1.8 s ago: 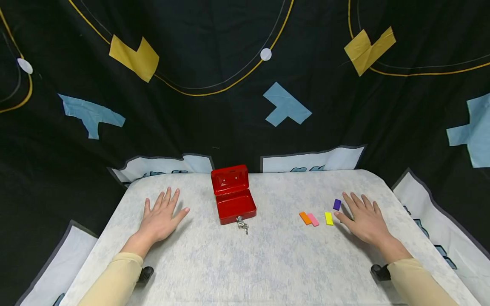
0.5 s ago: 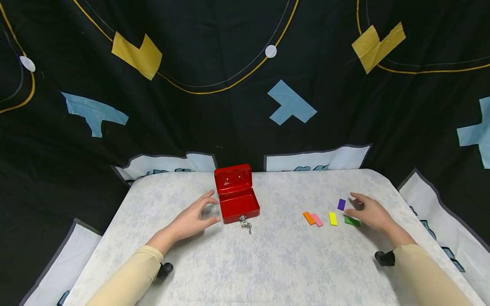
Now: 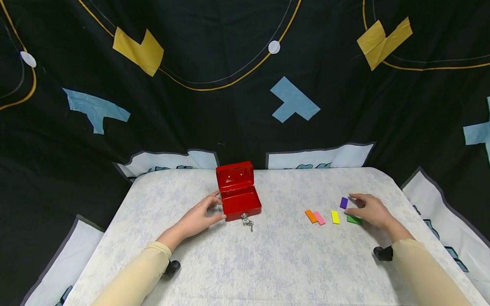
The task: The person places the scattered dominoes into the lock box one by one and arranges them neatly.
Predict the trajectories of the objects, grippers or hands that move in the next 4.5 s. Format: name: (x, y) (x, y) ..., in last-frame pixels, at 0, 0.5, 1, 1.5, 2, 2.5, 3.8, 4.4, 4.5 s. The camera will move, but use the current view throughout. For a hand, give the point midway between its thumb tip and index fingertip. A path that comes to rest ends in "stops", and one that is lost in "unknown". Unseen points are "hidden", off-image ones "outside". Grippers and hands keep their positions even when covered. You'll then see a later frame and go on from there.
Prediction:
purple domino: (344, 202) (344, 202) (344, 202) (344, 202) (344, 202) (344, 202) (344, 202) (326, 194) (319, 193)
right hand: (340, 203) (339, 203) (337, 203) (337, 203) (338, 203) (338, 203) (338, 203) (320, 194) (313, 194)

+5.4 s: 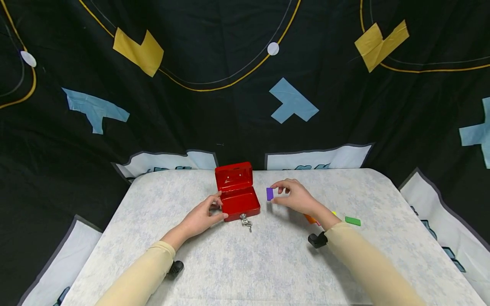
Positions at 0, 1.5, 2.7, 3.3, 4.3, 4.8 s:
purple domino: (269, 194) (233, 200) (225, 207) stops
right hand: (266, 194) (230, 199) (222, 206) (222, 205) (254, 199) (271, 199)

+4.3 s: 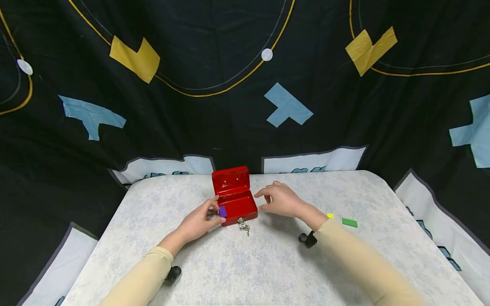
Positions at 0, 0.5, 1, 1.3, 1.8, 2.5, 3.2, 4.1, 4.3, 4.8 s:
right hand: (251, 203) (269, 202) (295, 199) (307, 200) (320, 204) (325, 215) (325, 218) stops

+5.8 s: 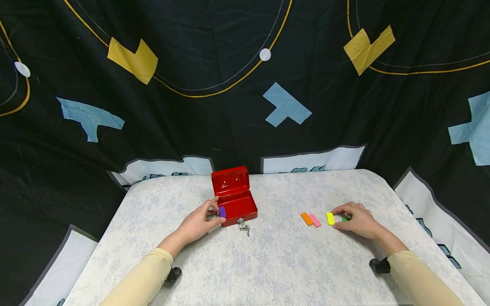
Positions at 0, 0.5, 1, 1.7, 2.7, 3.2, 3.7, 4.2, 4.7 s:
yellow domino: (331, 218) (330, 216) (328, 209) (319, 204) (296, 201) (281, 202) (270, 202) (260, 201) (249, 202)
right hand: (325, 218) (324, 216) (323, 209) (314, 204) (292, 202) (277, 202) (266, 202) (256, 202) (246, 202)

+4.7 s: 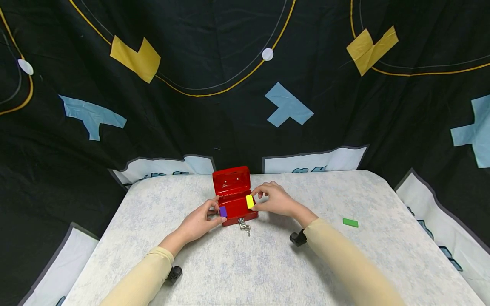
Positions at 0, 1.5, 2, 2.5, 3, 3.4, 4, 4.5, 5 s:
yellow domino: (250, 201) (231, 205) (229, 207) stops
right hand: (247, 201) (229, 205) (227, 206) stops

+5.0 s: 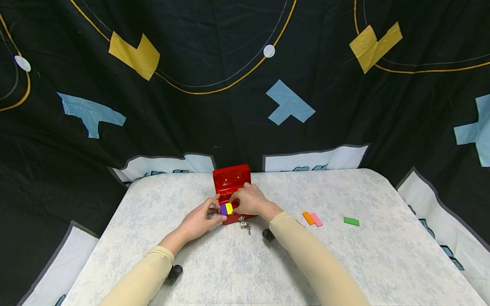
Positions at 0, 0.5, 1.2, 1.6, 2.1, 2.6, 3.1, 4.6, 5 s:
right hand: (226, 207) (227, 205) (235, 200) (242, 199) (257, 196) (277, 194) (304, 199) (310, 218) (310, 219)

